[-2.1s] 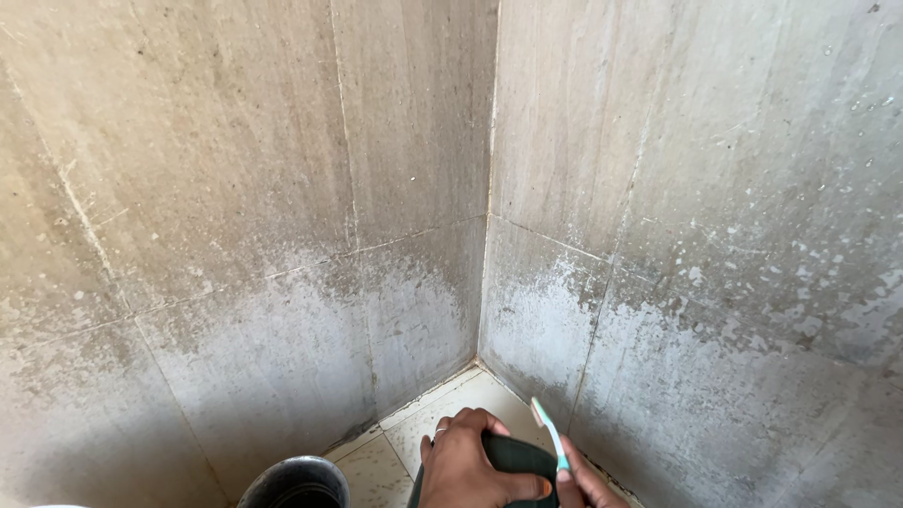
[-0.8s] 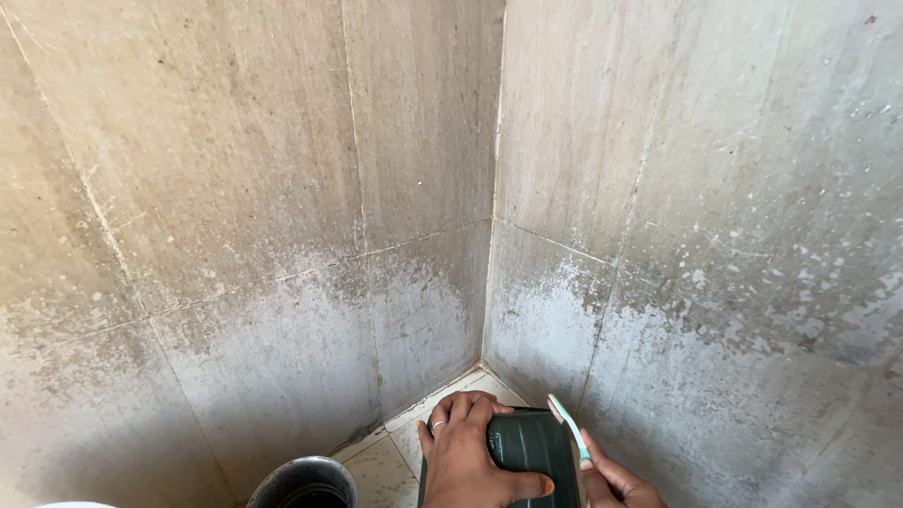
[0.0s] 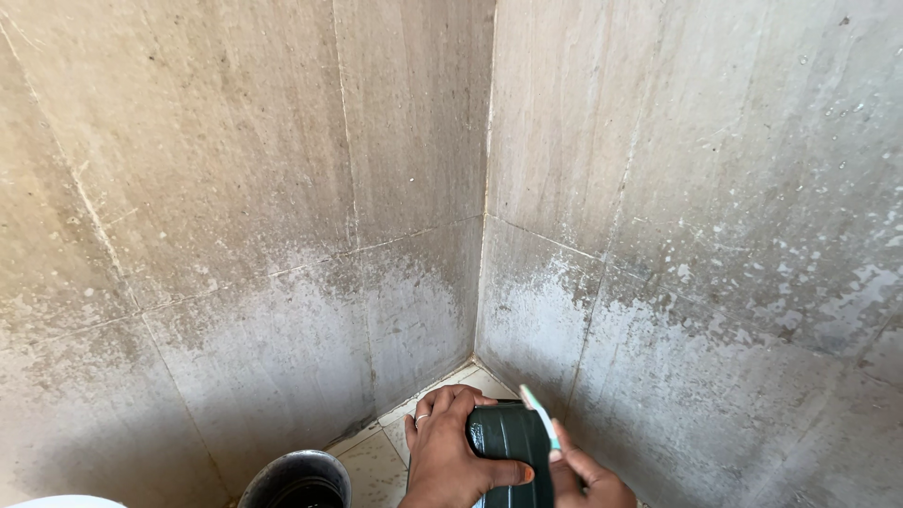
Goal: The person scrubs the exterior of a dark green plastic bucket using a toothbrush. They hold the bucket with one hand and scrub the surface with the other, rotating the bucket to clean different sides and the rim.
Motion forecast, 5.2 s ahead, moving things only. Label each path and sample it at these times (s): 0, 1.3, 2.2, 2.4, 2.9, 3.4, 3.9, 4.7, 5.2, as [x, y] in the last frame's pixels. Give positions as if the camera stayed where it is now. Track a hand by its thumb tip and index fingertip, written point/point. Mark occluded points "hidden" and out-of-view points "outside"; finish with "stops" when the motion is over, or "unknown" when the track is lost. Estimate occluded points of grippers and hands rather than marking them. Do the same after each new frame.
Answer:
dark green plastic bucket: [494, 456] [475, 450] [458, 429] [453, 428] [470, 446] [474, 445] [483, 447] [481, 457] [477, 452]
teal and white toothbrush: [547, 429] [542, 436] [513, 470] [520, 468] [556, 450] [539, 487] [547, 471] [548, 472] [545, 448]
left hand: [524, 488]/[492, 416] [511, 477]/[472, 415] [505, 492]/[466, 429] [497, 496]/[460, 441] [489, 469]/[456, 468] [511, 425]/[456, 390] [517, 434]/[467, 394] [530, 448]/[468, 402] [520, 479]/[462, 410]
right hand: [553, 451]/[554, 429] [547, 459]/[548, 435] [508, 470]/[500, 446] [514, 475]/[510, 452] [559, 472]/[559, 451] [545, 483]/[547, 460] [549, 477]/[550, 452] [509, 486]/[503, 456] [557, 481]/[554, 455]

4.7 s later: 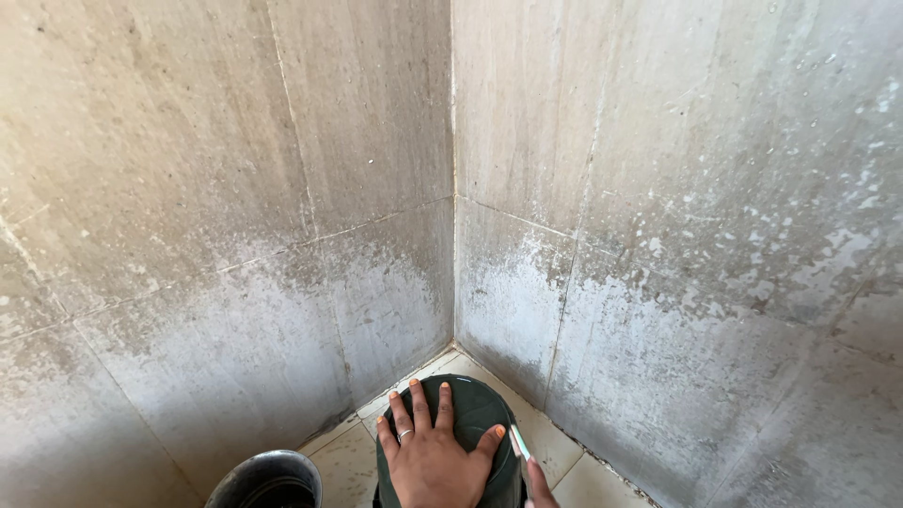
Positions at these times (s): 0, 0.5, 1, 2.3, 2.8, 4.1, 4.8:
dark green plastic bucket: [451, 443] [449, 438] [446, 443] [441, 474] [452, 475] [437, 458] [462, 465]
teal and white toothbrush: [525, 452] [522, 428] [531, 441] [527, 447] [553, 452] [518, 428] [543, 422]
left hand: [500, 430]/[438, 389] [493, 462]/[434, 397] [493, 469]/[439, 394] [481, 476]/[468, 403] [491, 487]/[480, 414] [473, 483]/[462, 410] [521, 463]/[475, 393]
right hand: [487, 468]/[480, 439] [535, 460]/[532, 435] [540, 467]/[531, 439] [535, 477]/[521, 440] [560, 471]/[539, 438] [533, 437]/[521, 413] [550, 442]/[536, 414]

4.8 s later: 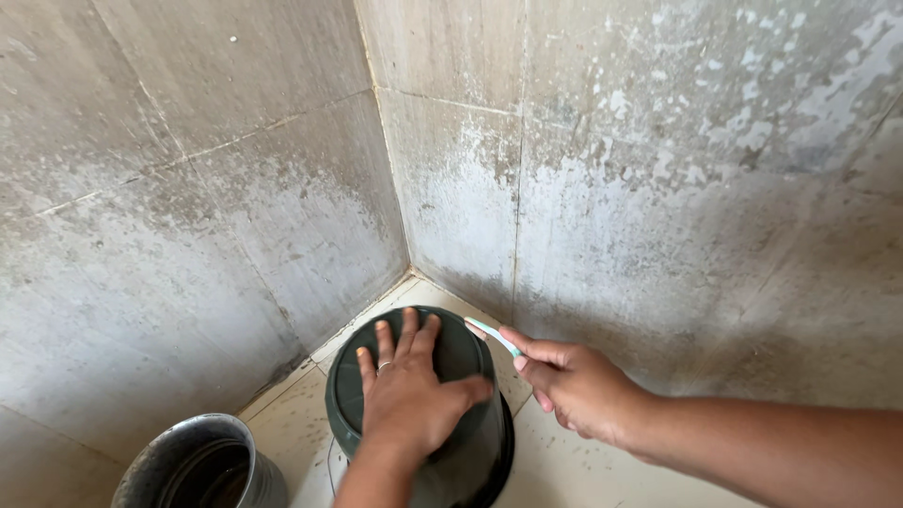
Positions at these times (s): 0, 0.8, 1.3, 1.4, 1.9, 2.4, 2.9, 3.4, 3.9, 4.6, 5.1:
dark green plastic bucket: [419, 406] [433, 426] [433, 428] [435, 427] [433, 426] [445, 419] [450, 422] [445, 422] stops
teal and white toothbrush: [508, 344] [519, 360] [526, 367] [513, 348] [528, 358] [549, 363] [549, 365] [530, 347] [533, 354] [542, 367] [522, 351]
left hand: [485, 393]/[428, 324] [478, 365]/[430, 323] [480, 365]/[430, 321] [482, 365]/[431, 321] [484, 364]/[432, 320] [502, 365]/[453, 314] [501, 358]/[435, 316] [494, 360]/[431, 319] [492, 378]/[448, 327] [480, 417]/[491, 352] [501, 401]/[438, 332]
right hand: [517, 365]/[501, 336] [523, 381]/[518, 346] [532, 394]/[519, 351] [519, 370]/[514, 340] [531, 382]/[524, 346] [552, 385]/[545, 351] [558, 393]/[544, 348] [541, 372]/[528, 336] [547, 379]/[529, 344] [553, 395]/[538, 352] [531, 374]/[521, 339]

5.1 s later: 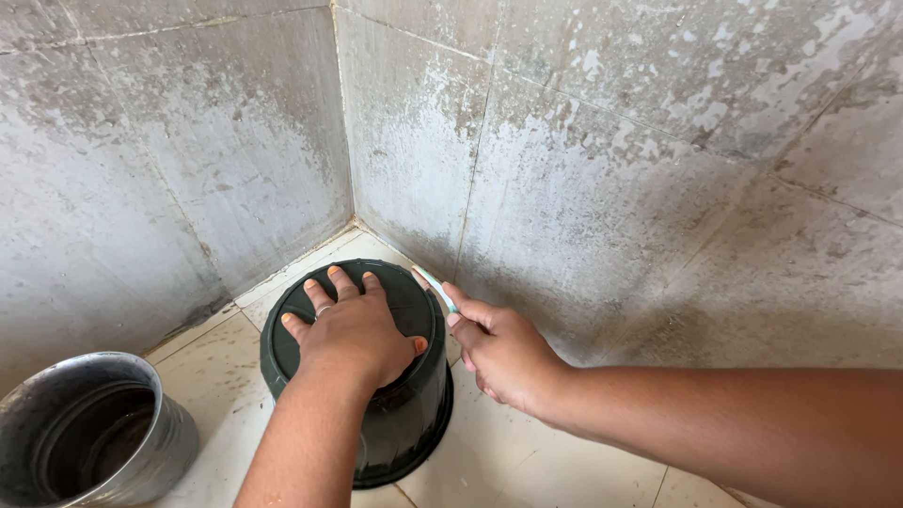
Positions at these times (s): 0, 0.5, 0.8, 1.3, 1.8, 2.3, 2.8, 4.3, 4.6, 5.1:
dark green plastic bucket: [358, 370] [366, 365] [372, 360] [370, 362] [382, 362] [378, 353] [349, 328] [380, 330] [399, 319] [459, 400]
teal and white toothbrush: [447, 301] [454, 295] [472, 316] [480, 333] [491, 336] [481, 301] [506, 308] [499, 254] [473, 188] [434, 260]
left hand: [421, 348]/[364, 275] [426, 359]/[389, 275] [425, 357]/[417, 281] [434, 329]/[365, 278] [487, 380]/[390, 274] [458, 378]/[393, 271] [425, 295]/[328, 230] [327, 276]/[275, 295] [307, 298]/[247, 320] [454, 337]/[415, 294]
right hand: [453, 323]/[449, 290] [457, 315]/[454, 283] [474, 344]/[471, 300] [484, 362]/[476, 313] [496, 362]/[488, 315] [489, 323]/[485, 288] [515, 323]/[507, 338] [485, 286]/[496, 283] [455, 230]/[469, 218] [467, 301]/[446, 293]

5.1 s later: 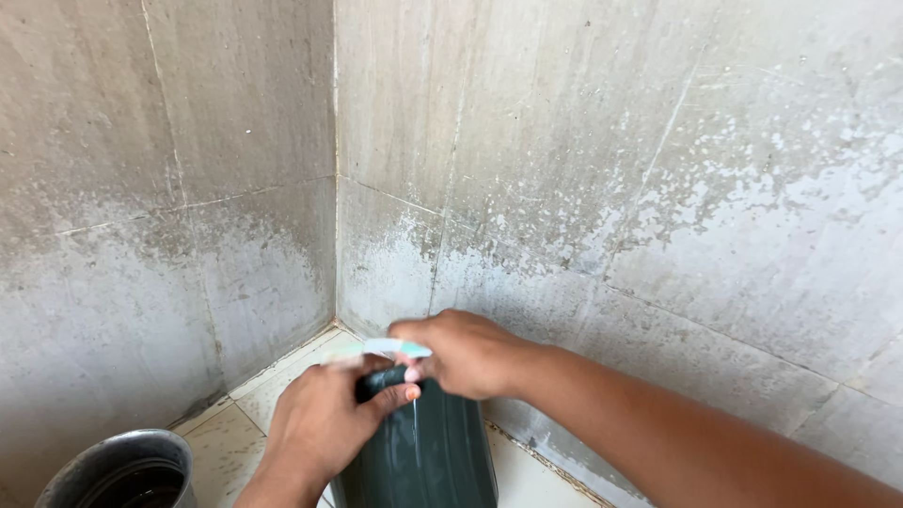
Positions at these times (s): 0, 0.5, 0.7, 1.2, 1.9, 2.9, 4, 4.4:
dark green plastic bucket: [415, 440] [414, 429] [400, 420] [390, 402] [363, 428] [351, 406] [327, 398] [319, 391]
teal and white toothbrush: [401, 347] [447, 371] [399, 383] [341, 412] [308, 450] [309, 433] [324, 456] [320, 462]
left hand: [413, 398]/[387, 374] [328, 384]/[337, 389] [305, 399]/[326, 398] [277, 391]/[306, 385] [253, 405]/[280, 402] [258, 395]/[281, 390] [181, 420]/[274, 394] [201, 394]/[278, 359]
right hand: [420, 372]/[407, 367] [415, 346]/[420, 353] [386, 404]/[377, 389] [340, 434]/[345, 384] [319, 477]/[313, 439] [317, 448]/[303, 420] [351, 466]/[322, 448] [341, 480]/[318, 453]

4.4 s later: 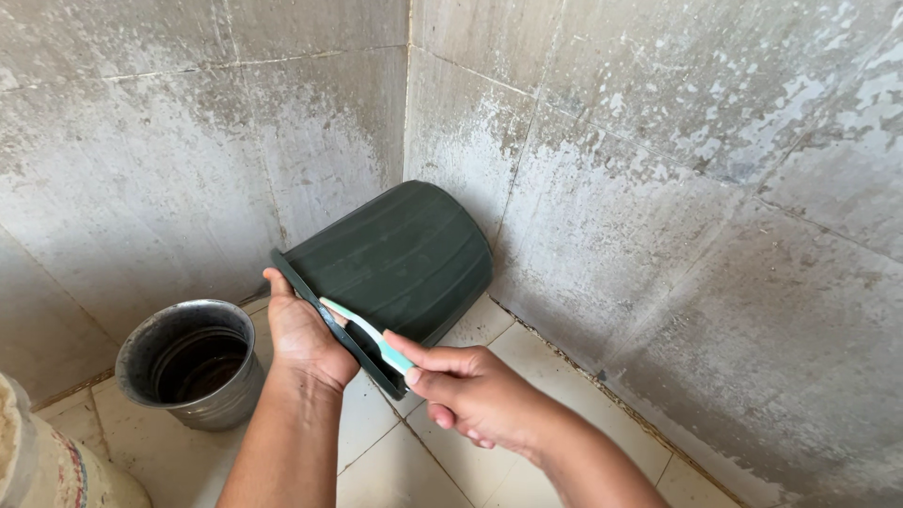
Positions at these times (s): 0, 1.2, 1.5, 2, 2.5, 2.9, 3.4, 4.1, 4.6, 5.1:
dark green plastic bucket: [389, 279] [424, 276] [394, 272] [372, 258] [381, 217] [407, 156] [473, 153] [424, 200] [504, 188] [427, 203]
teal and white toothbrush: [391, 353] [376, 328] [378, 335] [396, 320] [399, 174] [454, 240] [456, 209] [499, 272] [485, 210] [495, 261]
left hand: [268, 267]/[347, 241] [308, 273]/[365, 250] [283, 285]/[345, 254] [254, 251]/[314, 220] [248, 170]/[335, 145] [214, 153]/[352, 123] [283, 142]/[412, 107] [266, 203]/[364, 180] [355, 162]/[448, 151] [290, 180]/[395, 163]
right hand: [413, 375]/[388, 343] [381, 352]/[373, 315] [398, 356]/[379, 328] [422, 341]/[397, 316] [440, 189]/[406, 175] [484, 264]/[443, 229] [477, 235]/[440, 202] [526, 289]/[485, 263] [502, 230]/[472, 196] [520, 277]/[482, 251]

